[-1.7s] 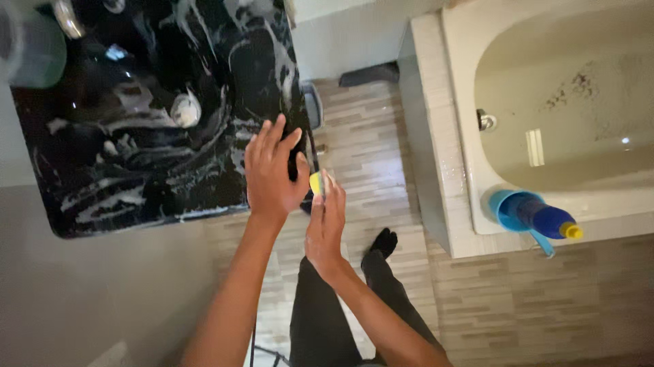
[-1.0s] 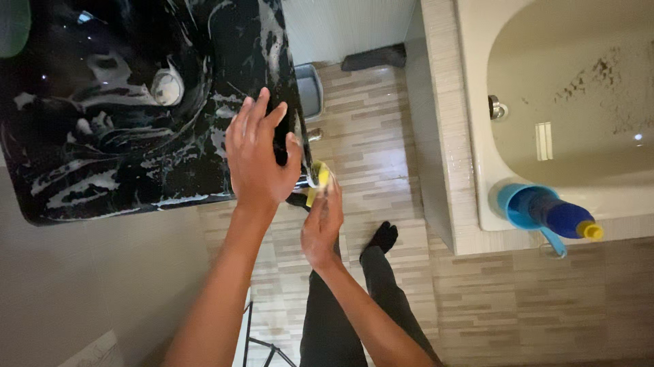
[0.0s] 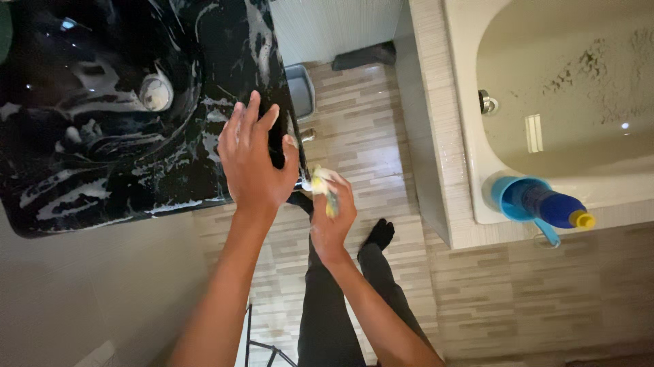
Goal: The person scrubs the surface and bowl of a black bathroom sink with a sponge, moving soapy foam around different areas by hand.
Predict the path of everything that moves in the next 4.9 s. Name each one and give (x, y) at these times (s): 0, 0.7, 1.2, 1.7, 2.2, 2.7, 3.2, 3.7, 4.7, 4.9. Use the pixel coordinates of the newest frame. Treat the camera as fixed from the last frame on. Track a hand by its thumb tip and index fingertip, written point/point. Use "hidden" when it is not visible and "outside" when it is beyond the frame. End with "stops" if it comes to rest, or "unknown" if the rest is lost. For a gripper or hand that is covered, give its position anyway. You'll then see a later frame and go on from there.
yellow soapy sponge: (325, 190) (313, 191) (298, 197) (298, 171) (282, 91) (303, 177) (284, 112) (274, 78) (284, 140) (287, 153)
left hand: (285, 138)/(274, 109) (282, 136)/(270, 106) (278, 137)/(270, 107) (270, 133)/(269, 108) (264, 135)/(267, 105) (261, 134)/(262, 103) (257, 133)/(257, 101) (258, 133)/(254, 100) (246, 113)/(242, 78) (236, 84)/(228, 46)
right hand: (320, 191)/(320, 179) (323, 188)/(319, 178) (309, 193)/(310, 183) (296, 179)/(299, 155) (282, 100)/(278, 73) (297, 195)/(294, 167) (285, 126)/(277, 99) (271, 99)/(261, 71) (282, 159)/(279, 127) (285, 164)/(294, 142)

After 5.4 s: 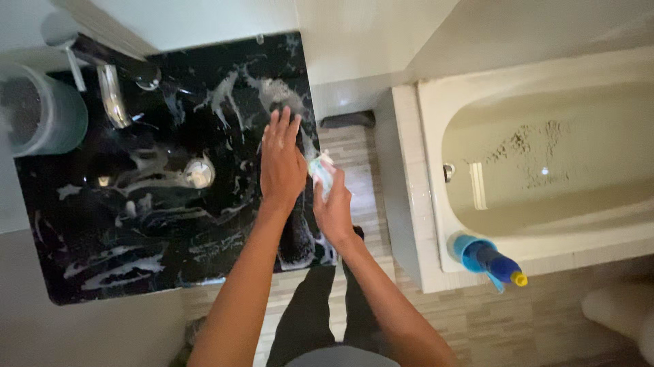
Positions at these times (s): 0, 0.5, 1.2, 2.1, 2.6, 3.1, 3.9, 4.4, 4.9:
yellow soapy sponge: (322, 172) (315, 94) (320, 101) (312, 59) (314, 99) (317, 102) (302, 111) (274, 53) (279, 64)
left hand: (293, 145)/(295, 117) (295, 137)/(295, 106) (294, 124)/(296, 95) (292, 121)/(292, 93) (291, 124)/(291, 97) (291, 122)/(292, 96) (288, 142)/(290, 126) (296, 162)/(293, 148) (298, 165)/(296, 151)
right hand: (319, 179)/(326, 161) (314, 100)/(320, 83) (321, 109)/(323, 89) (310, 70)/(311, 48) (314, 113)/(315, 96) (314, 117)/(312, 93) (304, 143)/(295, 118) (284, 73)/(265, 55) (295, 85)/(274, 70)

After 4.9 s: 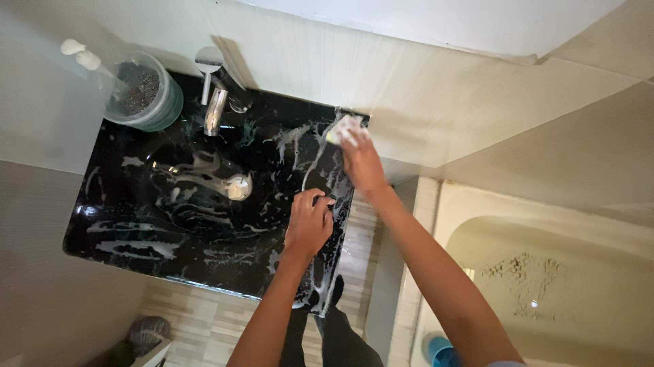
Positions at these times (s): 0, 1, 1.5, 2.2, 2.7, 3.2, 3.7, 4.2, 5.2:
yellow soapy sponge: (344, 129) (335, 151) (339, 130) (326, 254) (325, 293) (312, 285) (315, 296) (333, 297) (327, 299)
left hand: (328, 212)/(331, 200) (328, 214)/(330, 206) (326, 216)/(327, 209) (301, 235)/(302, 229) (304, 250)/(306, 248) (290, 294)/(287, 289) (321, 312)/(311, 301) (346, 291)/(332, 285) (331, 305)/(334, 297)
right hand: (349, 149)/(338, 132) (342, 172)/(329, 148) (336, 153)/(333, 127) (332, 277)/(317, 257) (337, 313)/(319, 305) (329, 302)/(316, 297) (326, 306)/(313, 292) (342, 312)/(330, 300) (313, 296)/(312, 297)

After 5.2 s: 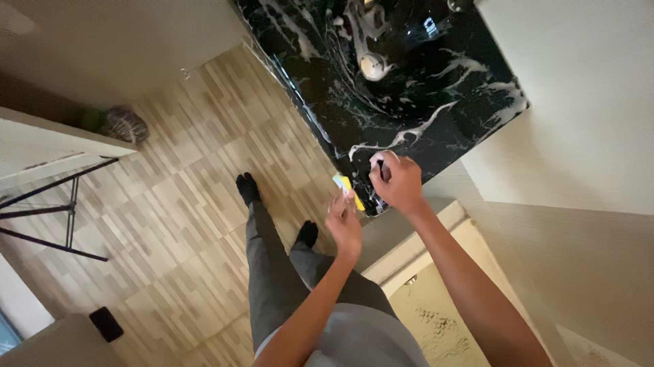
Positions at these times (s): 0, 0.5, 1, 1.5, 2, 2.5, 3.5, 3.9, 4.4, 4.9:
yellow soapy sponge: (347, 191) (356, 205) (367, 214) (364, 207) (359, 191) (358, 186) (368, 170) (374, 179) (350, 148) (371, 198)
left hand: (350, 196)/(352, 195) (357, 207)/(351, 194) (366, 218)/(367, 220) (364, 214)/(358, 204) (363, 198)/(358, 189) (364, 196)/(359, 186) (373, 183)/(370, 172) (379, 193)/(375, 174) (354, 159)/(344, 140) (372, 201)/(366, 188)
right hand: (374, 165)/(375, 164) (377, 162)/(379, 160) (380, 160)/(380, 158) (382, 158)/(383, 157) (386, 157)/(388, 156) (392, 159)/(391, 154) (407, 150)/(424, 130) stops

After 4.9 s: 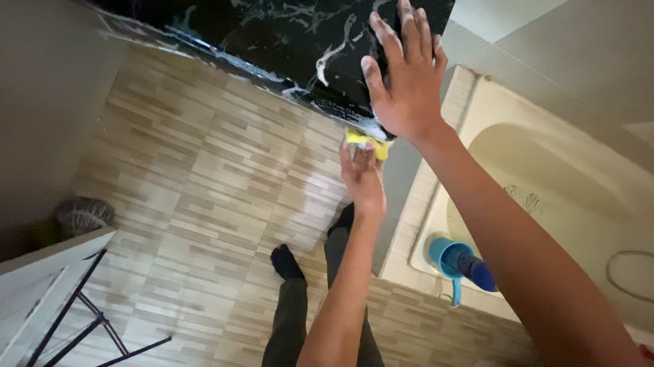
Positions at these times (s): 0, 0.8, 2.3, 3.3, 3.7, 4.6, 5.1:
yellow soapy sponge: (367, 143) (340, 151) (324, 121) (304, 117) (326, 127) (316, 118) (280, 104)
left hand: (370, 147)/(354, 135) (346, 161)/(323, 148) (327, 130)/(308, 117) (310, 122)/(298, 113) (328, 133)/(316, 123) (325, 126)/(312, 114) (283, 112)/(268, 101)
right hand: (369, 63)/(377, 20) (368, 71)/(376, 22) (365, 68)/(384, 17) (358, 79)/(379, 24) (353, 82)/(374, 31) stops

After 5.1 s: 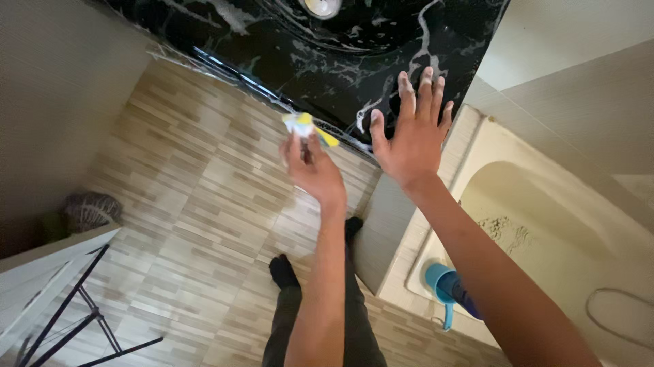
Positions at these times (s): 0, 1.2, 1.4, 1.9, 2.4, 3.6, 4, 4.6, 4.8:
yellow soapy sponge: (309, 128) (353, 146) (338, 137) (290, 137) (275, 114) (295, 129) (269, 115) (276, 115) (273, 110)
left hand: (311, 136)/(298, 125) (358, 161)/(352, 146) (343, 149)/(336, 135) (292, 144)/(280, 132) (276, 121)/(268, 113) (297, 136)/(286, 125) (271, 119)/(260, 110) (280, 122)/(270, 112) (274, 120)/(263, 108)
right hand: (377, 114)/(405, 75) (372, 111)/(400, 72) (373, 112)/(400, 72) (324, 106)/(347, 57) (317, 91)/(330, 47) (323, 86)/(332, 54) (315, 95)/(331, 51) (311, 97)/(329, 52) (310, 98)/(332, 50)

